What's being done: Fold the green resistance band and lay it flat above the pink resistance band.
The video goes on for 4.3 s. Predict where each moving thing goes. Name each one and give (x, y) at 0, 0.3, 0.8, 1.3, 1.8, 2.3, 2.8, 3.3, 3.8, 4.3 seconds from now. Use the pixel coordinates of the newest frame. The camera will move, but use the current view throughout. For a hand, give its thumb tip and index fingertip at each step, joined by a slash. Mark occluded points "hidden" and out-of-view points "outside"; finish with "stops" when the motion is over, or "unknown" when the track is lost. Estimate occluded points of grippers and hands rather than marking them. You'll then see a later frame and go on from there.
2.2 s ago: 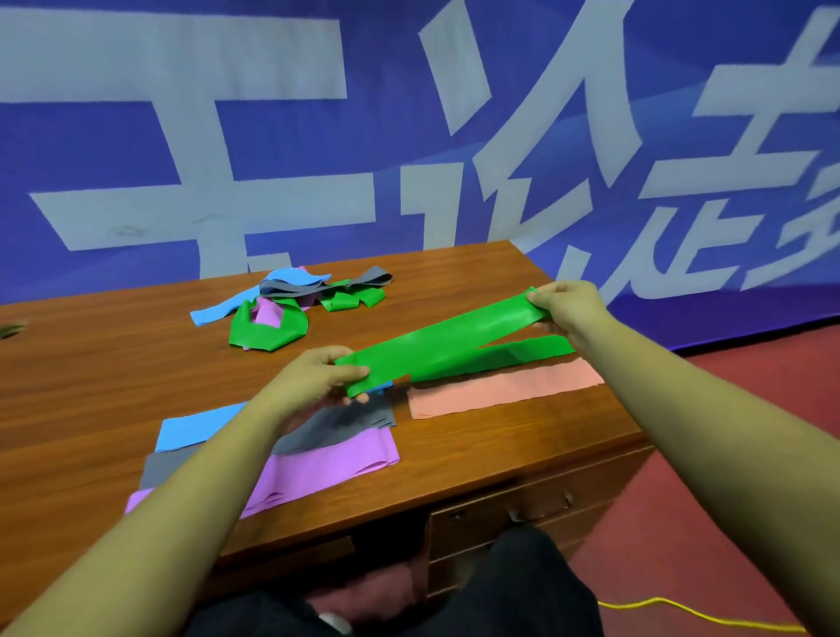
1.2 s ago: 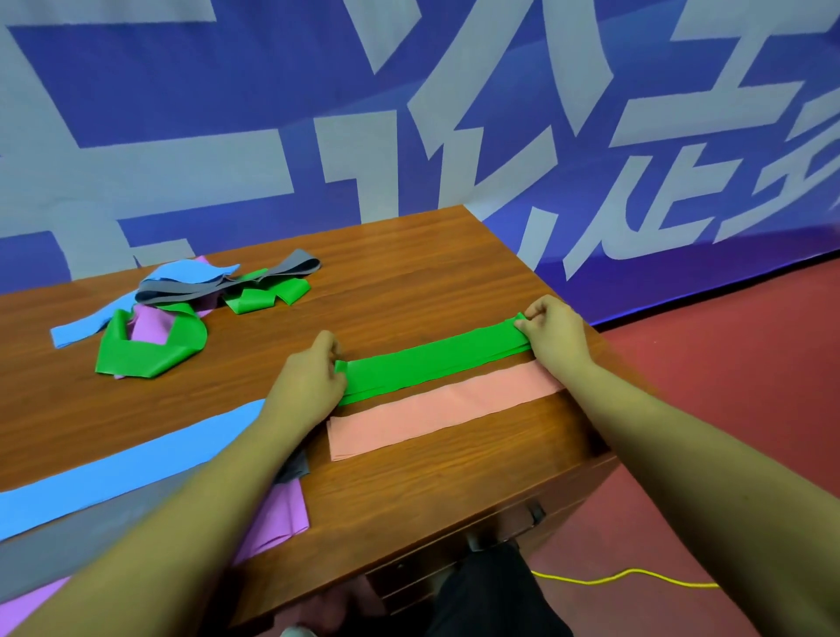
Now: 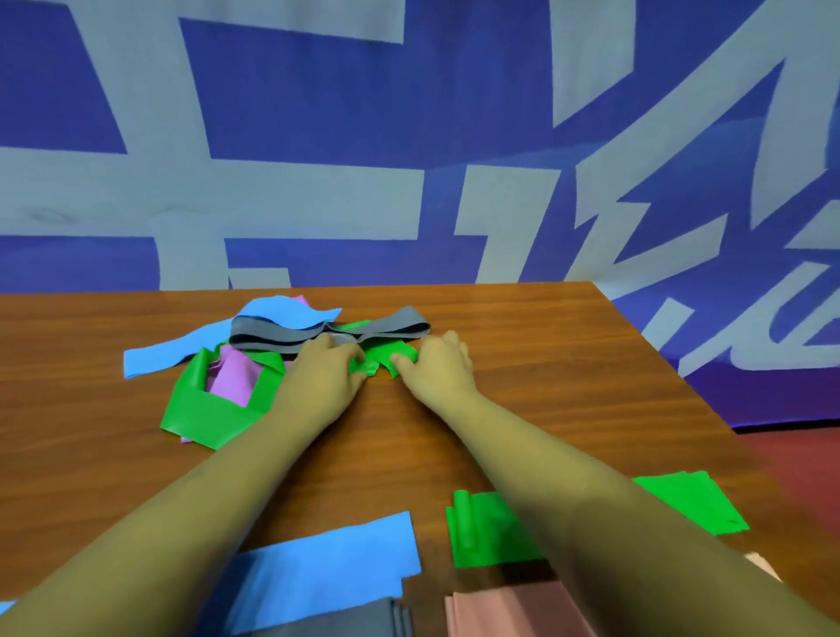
green resistance band: (382, 355) (374, 353) (380, 327) (591, 481) (458, 596) (464, 618) (473, 556) (522, 481) (563, 480) (584, 513)
left hand: (367, 371)/(360, 353) (359, 382)/(356, 357) (370, 274)/(381, 293) (484, 145)/(492, 159) unknown
right hand: (397, 355)/(419, 352) (403, 347)/(405, 350) (424, 206)/(436, 215) (580, 65)/(586, 108) unknown

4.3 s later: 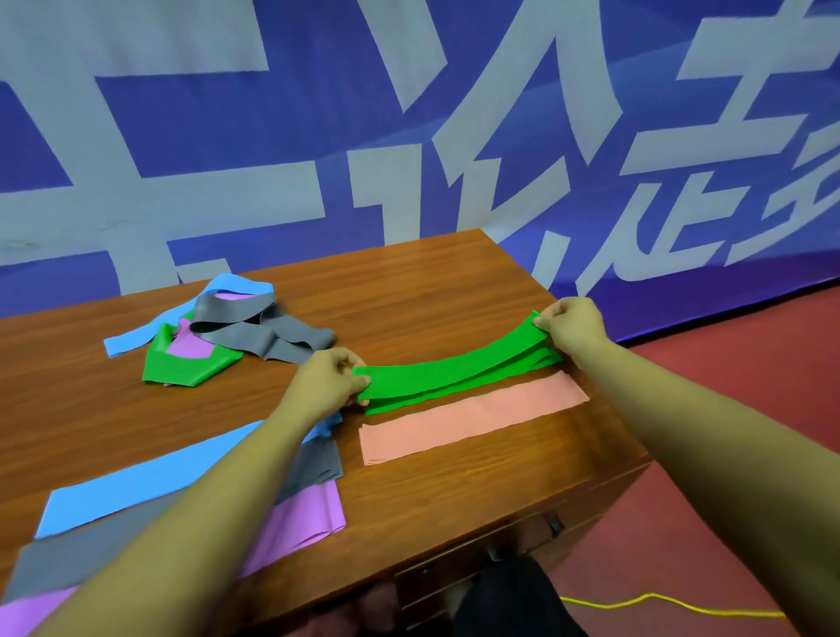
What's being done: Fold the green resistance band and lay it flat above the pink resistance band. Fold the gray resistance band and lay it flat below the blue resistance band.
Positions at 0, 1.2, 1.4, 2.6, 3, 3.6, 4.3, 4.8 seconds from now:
green resistance band: (453, 370) (428, 381) stops
gray resistance band: (256, 328) (256, 328) (256, 328) (237, 248) (212, 263) (216, 321) (257, 373) (103, 413)
left hand: (363, 381)/(361, 377) (351, 374)/(353, 373) (294, 362)/(297, 355) (226, 281)/(228, 257) (177, 239)/(179, 222) (141, 298)/(159, 269) (142, 368)/(167, 359) (99, 276)/(112, 267)
right hand: (536, 318)/(543, 323) (490, 331)/(491, 316) (402, 343)/(404, 322) (236, 206)/(269, 207) (266, 274)/(294, 269) (234, 262)/(247, 259) (287, 302)/(290, 306) (87, 251)/(126, 269)

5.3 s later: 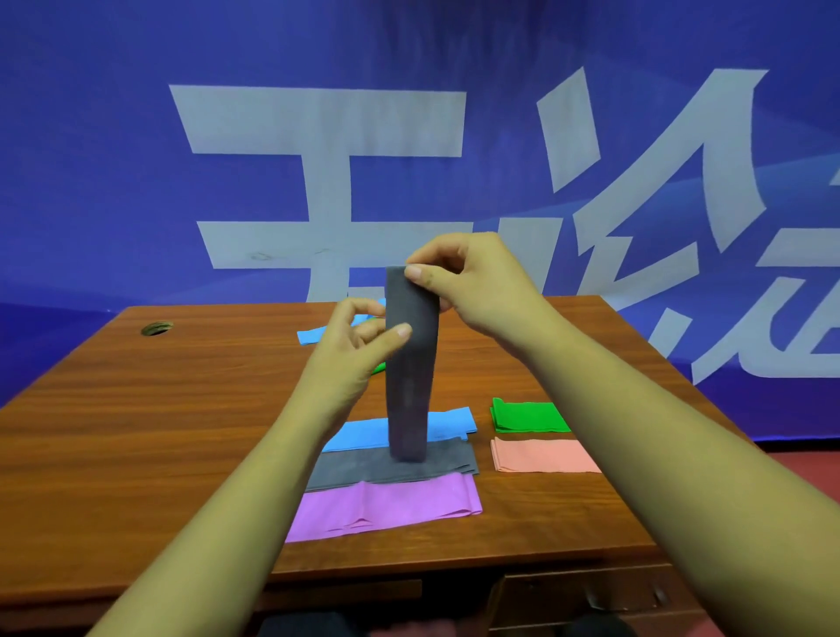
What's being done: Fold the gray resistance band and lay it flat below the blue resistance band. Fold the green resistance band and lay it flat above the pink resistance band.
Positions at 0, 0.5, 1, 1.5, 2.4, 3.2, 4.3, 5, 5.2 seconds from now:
gray resistance band: (411, 363) (384, 377) (369, 417) (367, 466) (375, 462) (368, 464) stops
green resistance band: (379, 368) (379, 368) (379, 368) (379, 368) (379, 368) (379, 368) (350, 324) (332, 320) (376, 301)
left hand: (408, 329)/(392, 317) (383, 381)/(386, 391) (284, 467)/(295, 446) (262, 472)/(254, 460) (280, 463)/(268, 473) (269, 445)/(269, 439) (327, 323)/(330, 318) (326, 257)/(325, 264) (327, 258)/(329, 272)
right hand: (413, 267)/(408, 274) (434, 289)/(435, 294) (467, 364)/(467, 367) (462, 432)/(466, 437) (468, 431)/(467, 440) (453, 421)/(460, 407) (379, 334)/(378, 334) (373, 242)/(383, 246) (370, 224)/(381, 231)

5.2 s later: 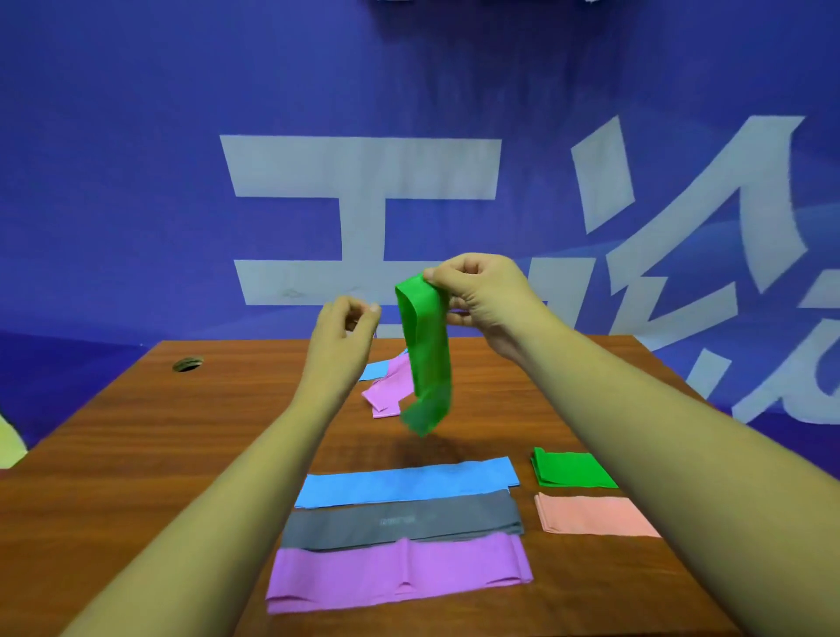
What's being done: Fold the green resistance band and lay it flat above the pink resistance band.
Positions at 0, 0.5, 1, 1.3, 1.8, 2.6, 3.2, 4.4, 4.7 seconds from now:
green resistance band: (428, 352) (456, 391) (431, 378) (452, 386) (435, 401) (460, 406) (475, 400) (624, 469) (640, 467)
left hand: (376, 306)/(376, 320) (456, 379)/(458, 376) (416, 318)/(432, 328) (426, 352)/(434, 342) (439, 319)/(412, 312) (442, 326)/(444, 332) (480, 378)/(484, 373) (521, 448)/(522, 436) (531, 449)/(540, 436)
right hand: (423, 274)/(436, 281) (464, 264)/(477, 269) (448, 338)/(454, 348) (474, 333)/(472, 334) (455, 321)/(455, 306) (463, 318)/(463, 314) (485, 295)/(487, 300) (703, 433)/(708, 437) (724, 446)/(726, 449)

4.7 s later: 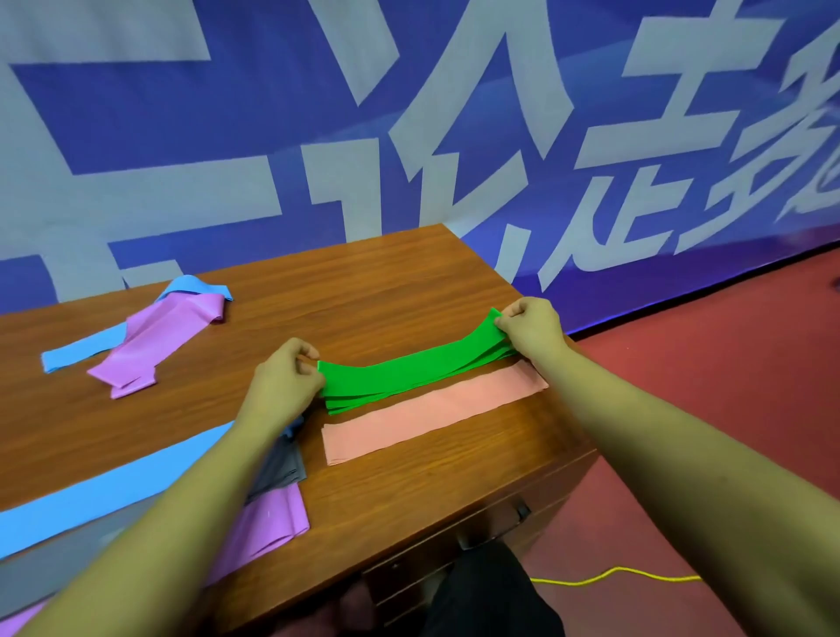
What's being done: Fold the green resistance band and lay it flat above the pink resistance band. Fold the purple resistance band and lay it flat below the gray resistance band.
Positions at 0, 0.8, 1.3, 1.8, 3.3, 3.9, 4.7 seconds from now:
purple resistance band: (157, 336) (157, 336) (157, 336) (174, 327) (105, 313) (175, 335) (133, 456)
left hand: (311, 380)/(318, 363) (317, 385)/(325, 374) (145, 381)/(146, 371) (107, 365)/(99, 358) outside (155, 391)/(162, 346) (21, 594)/(54, 543)
right hand: (501, 319)/(502, 322) (480, 320)/(488, 311) (266, 347)/(275, 336) (154, 368)/(155, 355) outside (32, 171)/(43, 173) (208, 318)/(196, 319)

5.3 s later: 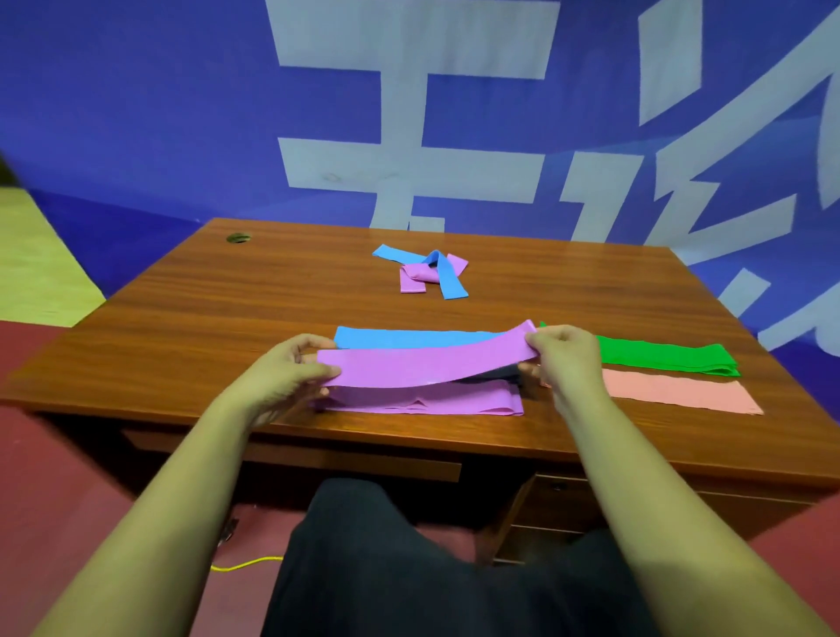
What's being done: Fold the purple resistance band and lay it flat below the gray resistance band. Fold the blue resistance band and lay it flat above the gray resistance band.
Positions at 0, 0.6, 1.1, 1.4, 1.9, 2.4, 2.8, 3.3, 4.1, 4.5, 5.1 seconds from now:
purple resistance band: (428, 364) (413, 393) (409, 393) (411, 394) (415, 406) stops
blue resistance band: (430, 259) (430, 259) (430, 259) (430, 259) (430, 259) (430, 259) (430, 259) (427, 248) (415, 225) (415, 212) (454, 212)
left hand: (339, 377)/(339, 353) (318, 385)/(323, 370) (320, 391)/(305, 401) (322, 386)/(309, 381) (320, 404)/(311, 381) (334, 345)/(336, 338) (385, 292)/(389, 289) (413, 296)/(419, 288) (443, 167)/(440, 168) (455, 171)/(448, 176) (445, 243)/(436, 222)
right hand: (531, 341)/(526, 340) (510, 380)/(511, 387) (509, 389)/(518, 390) (510, 388)/(514, 396) (510, 400)/(517, 381) (491, 342)/(490, 336) (459, 293)/(466, 289) (455, 275)/(456, 277) (459, 124)/(449, 128) (452, 136)/(450, 135) (487, 101)/(486, 111)

